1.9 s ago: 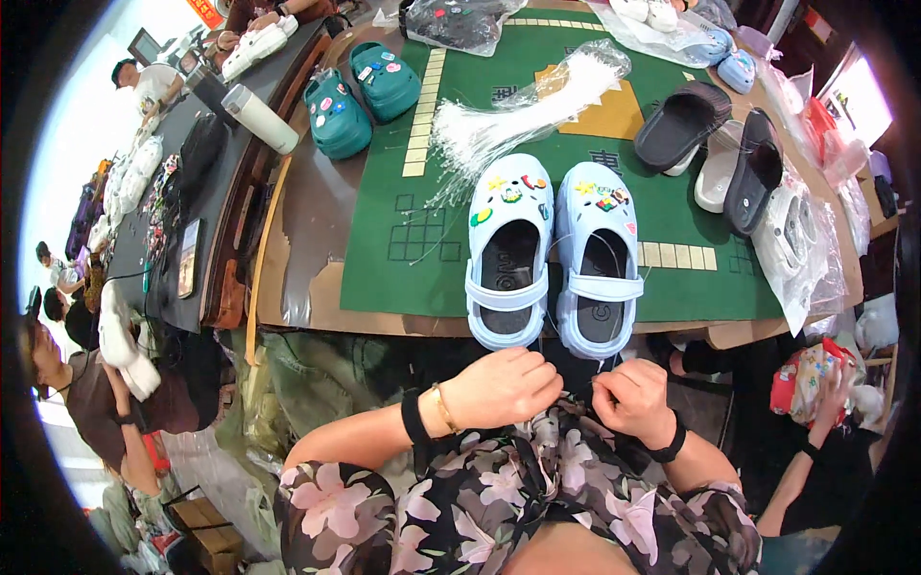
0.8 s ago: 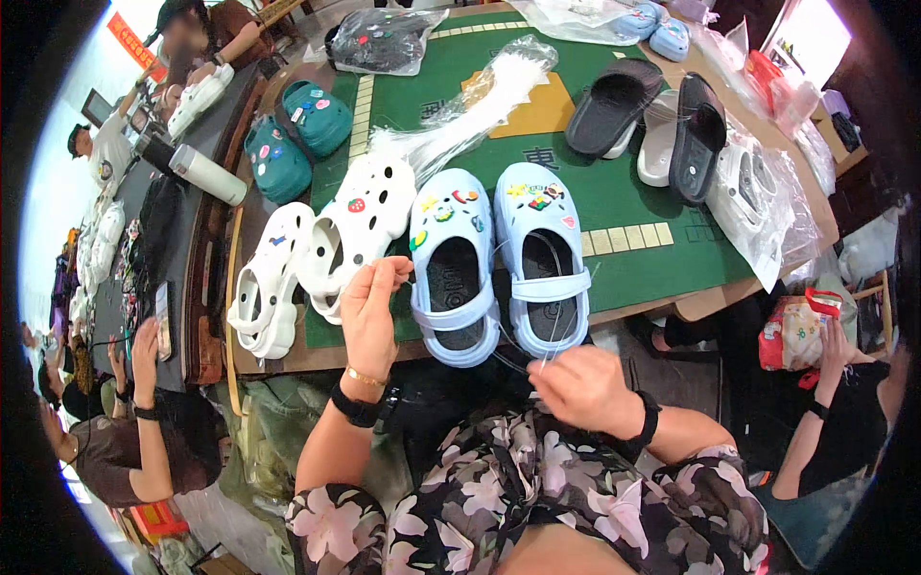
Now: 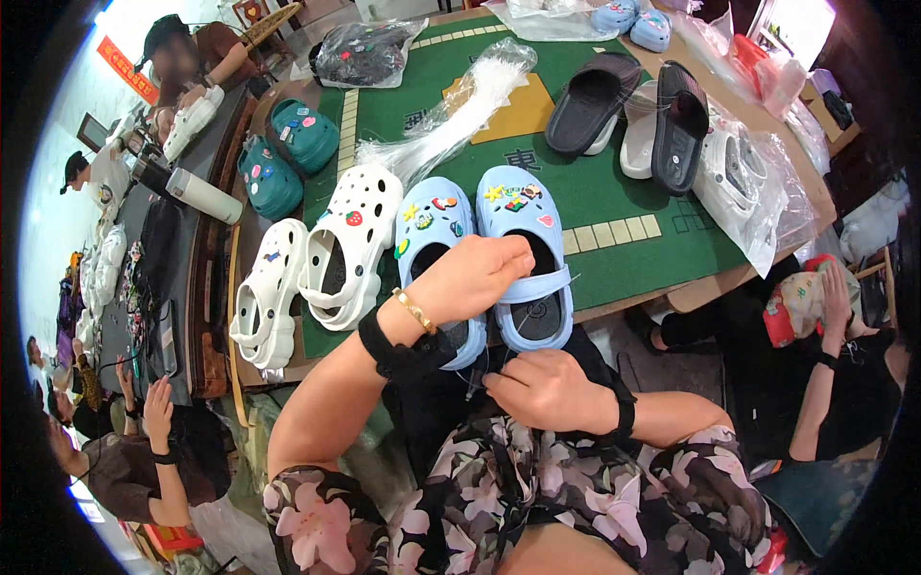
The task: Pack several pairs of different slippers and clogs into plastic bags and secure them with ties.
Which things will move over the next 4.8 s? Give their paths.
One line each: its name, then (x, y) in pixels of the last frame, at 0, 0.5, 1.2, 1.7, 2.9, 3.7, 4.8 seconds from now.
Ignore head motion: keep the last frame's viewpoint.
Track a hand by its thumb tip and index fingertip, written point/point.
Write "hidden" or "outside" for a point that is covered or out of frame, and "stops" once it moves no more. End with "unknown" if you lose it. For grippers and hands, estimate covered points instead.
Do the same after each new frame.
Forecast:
thin clear plastic tie: (497, 338) (483, 339) (521, 289) (510, 292) (482, 286) (481, 287) (480, 303)
left hand: (528, 260)/(518, 271) (540, 286)/(527, 296) (508, 285)/(505, 290) (497, 295)/(497, 297) (463, 295)/(473, 291) (466, 297)/(474, 293) (489, 320)/(485, 319)
right hand: (502, 394)/(499, 384) (495, 359)/(491, 351) (555, 248)/(532, 221) (529, 237)/(505, 238) (493, 290)/(497, 286) (493, 289)/(496, 286) (486, 297)/(488, 294)

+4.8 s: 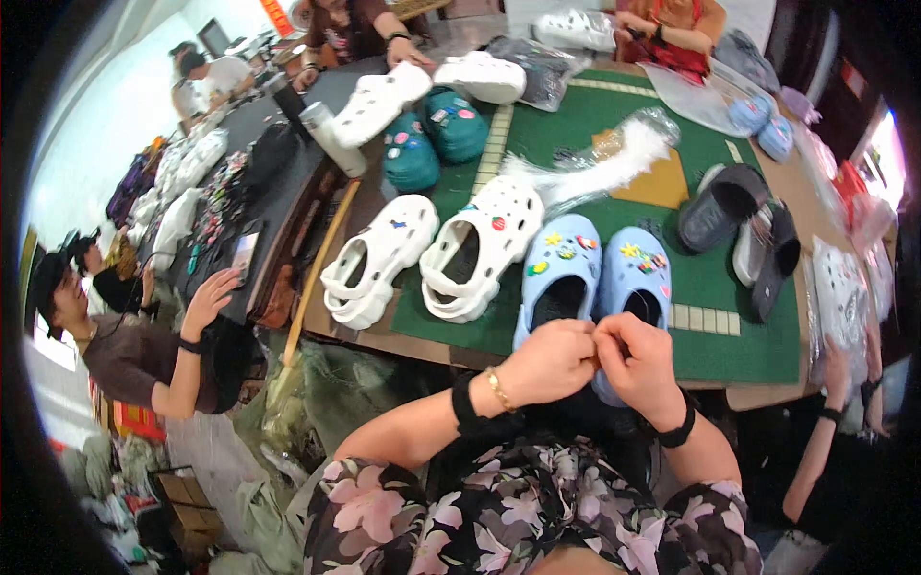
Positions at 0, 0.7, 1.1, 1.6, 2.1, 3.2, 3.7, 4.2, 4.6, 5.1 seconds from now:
light blue clog with charms (left shoe): (558, 285) (558, 285) (558, 285) (558, 285) (558, 285) (558, 285) (558, 285) (566, 292) (672, 330) (745, 236)
light blue clog with charms (right shoe): (635, 292) (635, 292) (635, 292) (635, 292) (635, 292) (635, 292) (635, 292) (642, 308) (723, 301) (788, 301)
white clog with blue charm: (378, 260) (378, 260) (378, 260) (378, 260) (378, 260) (378, 260) (378, 260) (414, 263) (404, 280) (487, 263)
white clog with strawberry charm: (481, 247) (481, 247) (481, 247) (481, 247) (481, 247) (481, 247) (481, 247) (489, 240) (488, 256) (613, 251)
thin clear plastic tie: (594, 339) (618, 298) (621, 301) (614, 304) (604, 317) (606, 330) (621, 392) (621, 392) hidden hidden
left hand: (595, 357)/(591, 355) (574, 313)/(581, 299) (577, 317)/(583, 308) (575, 318)/(583, 309) (581, 332)/(582, 325) (583, 354)/(588, 338) (396, 279)/(369, 247) (429, 294)/(441, 255) (441, 299)/(435, 281) (553, 302)/(549, 284)
right hand: (606, 336)/(609, 334) (605, 316)/(607, 312) (597, 320)/(600, 314) (595, 322)/(598, 317) (600, 331)/(603, 330) (591, 340)/(594, 334) (641, 329)/(660, 288) (576, 368)/(567, 352) (751, 332)/(751, 316) (814, 277)/(810, 250)

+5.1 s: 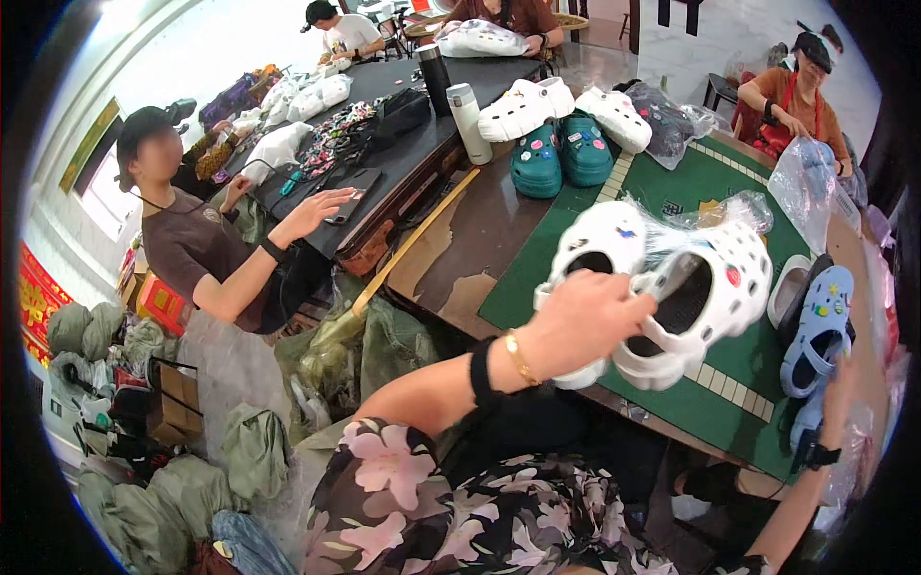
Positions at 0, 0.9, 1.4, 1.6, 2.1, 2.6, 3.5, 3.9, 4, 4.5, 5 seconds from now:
white clog with blue charm: (593, 280) (634, 342) (634, 335) (638, 328) stops
white clog with strawberry charm: (696, 302) (701, 379) (687, 363) stops
thin clear plastic tie: hidden hidden hidden hidden (568, 292) (663, 382) (651, 393) (633, 380) (627, 374) (609, 336) (610, 430)
left hand: (635, 332)/(639, 315) (608, 389)/(606, 331) (592, 353)/(600, 322) (585, 323)/(585, 310) (555, 311)/(551, 312) (641, 394)/(643, 387) (611, 371)/(628, 324) (613, 338)/(612, 326) (612, 334)/(608, 331) (603, 281)/(611, 282) (645, 407)/(645, 405)
right hand: (840, 381)/(844, 355) (711, 413)/(738, 372) (708, 396)/(713, 347) (711, 397)/(716, 349) (714, 391)/(719, 353) (676, 401)/(687, 362) (673, 450)/(675, 454) (629, 412)/(635, 426) (624, 399)/(629, 411) (687, 422)/(692, 415) (605, 480)/(607, 470)

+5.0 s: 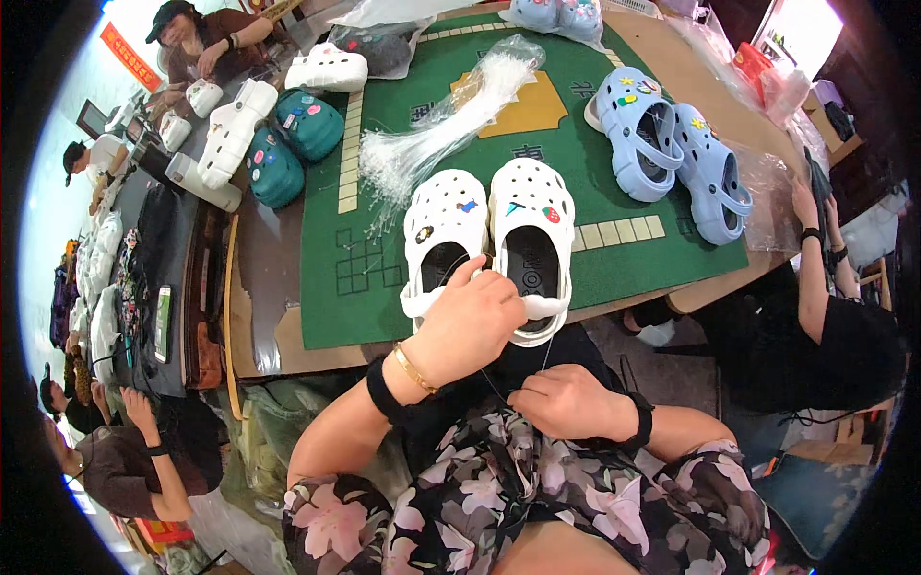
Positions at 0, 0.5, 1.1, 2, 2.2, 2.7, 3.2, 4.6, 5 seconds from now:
thin clear plastic tie: (492, 367) (505, 321) (506, 329) (508, 328) (507, 327) (566, 295) (571, 281) (512, 276) (515, 274)
left hand: (510, 323)/(508, 320) (531, 278)/(511, 284) (556, 291)/(550, 297) (562, 283)/(550, 293) (563, 278)/(555, 294) (568, 275)/(564, 293) (567, 274)/(566, 291) (504, 279)/(504, 269) (510, 277)/(507, 268)
right hand: (529, 410)/(522, 402) (522, 351)/(526, 346) (523, 355)/(520, 348) (532, 346)/(517, 340) (532, 346)/(515, 340) (578, 302)/(573, 295) (580, 285)/(573, 277) (521, 285)/(520, 272) (522, 283)/(521, 273)

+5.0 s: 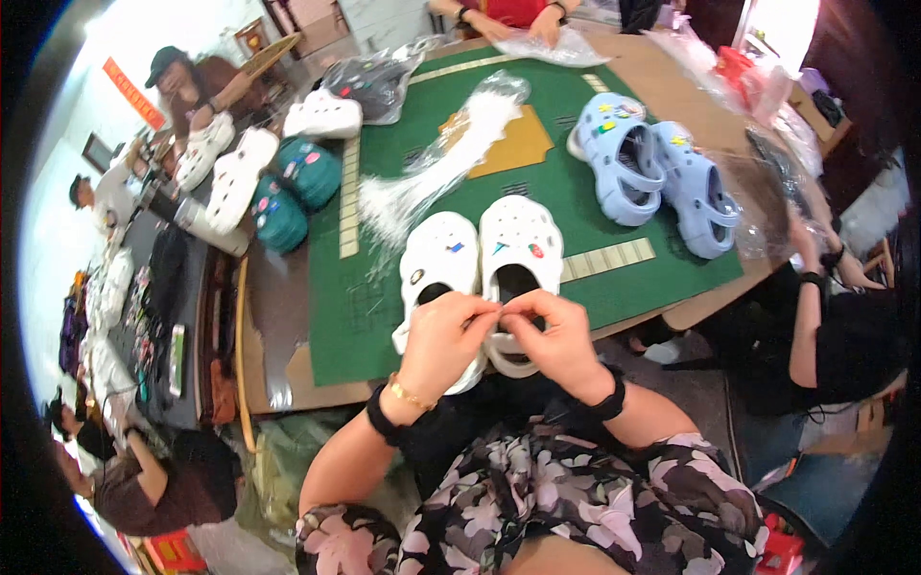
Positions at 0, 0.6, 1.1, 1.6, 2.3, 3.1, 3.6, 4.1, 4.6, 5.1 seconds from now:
white clog with blue charm: (439, 283) (439, 283) (439, 283) (439, 283) (439, 283) (439, 283) (439, 283) (439, 283) (450, 310) (462, 315)
thin clear plastic tie: (501, 310) (493, 311) (493, 320) (495, 316) (498, 322) (502, 317) (502, 327) (449, 314) (458, 321) (474, 331)
left hand: (495, 314)/(492, 306) (485, 322)/(485, 312) (486, 330)/(486, 322) (485, 326)/(488, 316) (491, 334)/(492, 326) (498, 344)/(498, 334) (491, 354)/(496, 345) (370, 323)/(360, 306) (367, 348)/(361, 337) (367, 348)/(363, 341)
right hand: (508, 319)/(507, 309) (503, 321)/(501, 301) (504, 322)/(501, 305) (503, 323)/(499, 301) (503, 330)/(500, 305) (498, 332)/(492, 304) (501, 344)/(492, 319) (506, 356)/(505, 299) (503, 344)/(494, 335) (520, 352)/(514, 343)

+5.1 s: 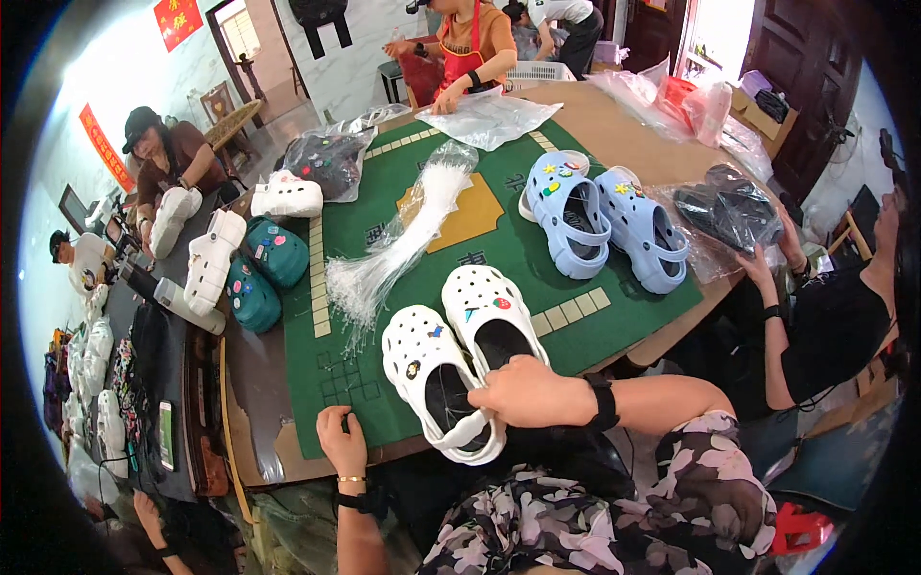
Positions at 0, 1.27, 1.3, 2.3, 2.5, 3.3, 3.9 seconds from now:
white clog with blue charm: (436, 382) (597, 141) stops
white clog with strawberry charm: (494, 331) (664, 178) stops
left hand: (350, 418)/(346, 412) (461, 380)/(460, 369) (465, 380)/(464, 371) (462, 333)/(458, 328) (437, 336)/(434, 331) (419, 322)/(415, 313) (444, 338)/(439, 337)
right hand: (494, 410)/(488, 402) (423, 470)/(390, 436) (410, 492)/(376, 460) (415, 485)/(348, 476) (411, 499)/(340, 496) (434, 419)/(424, 397) (427, 445)/(419, 421)

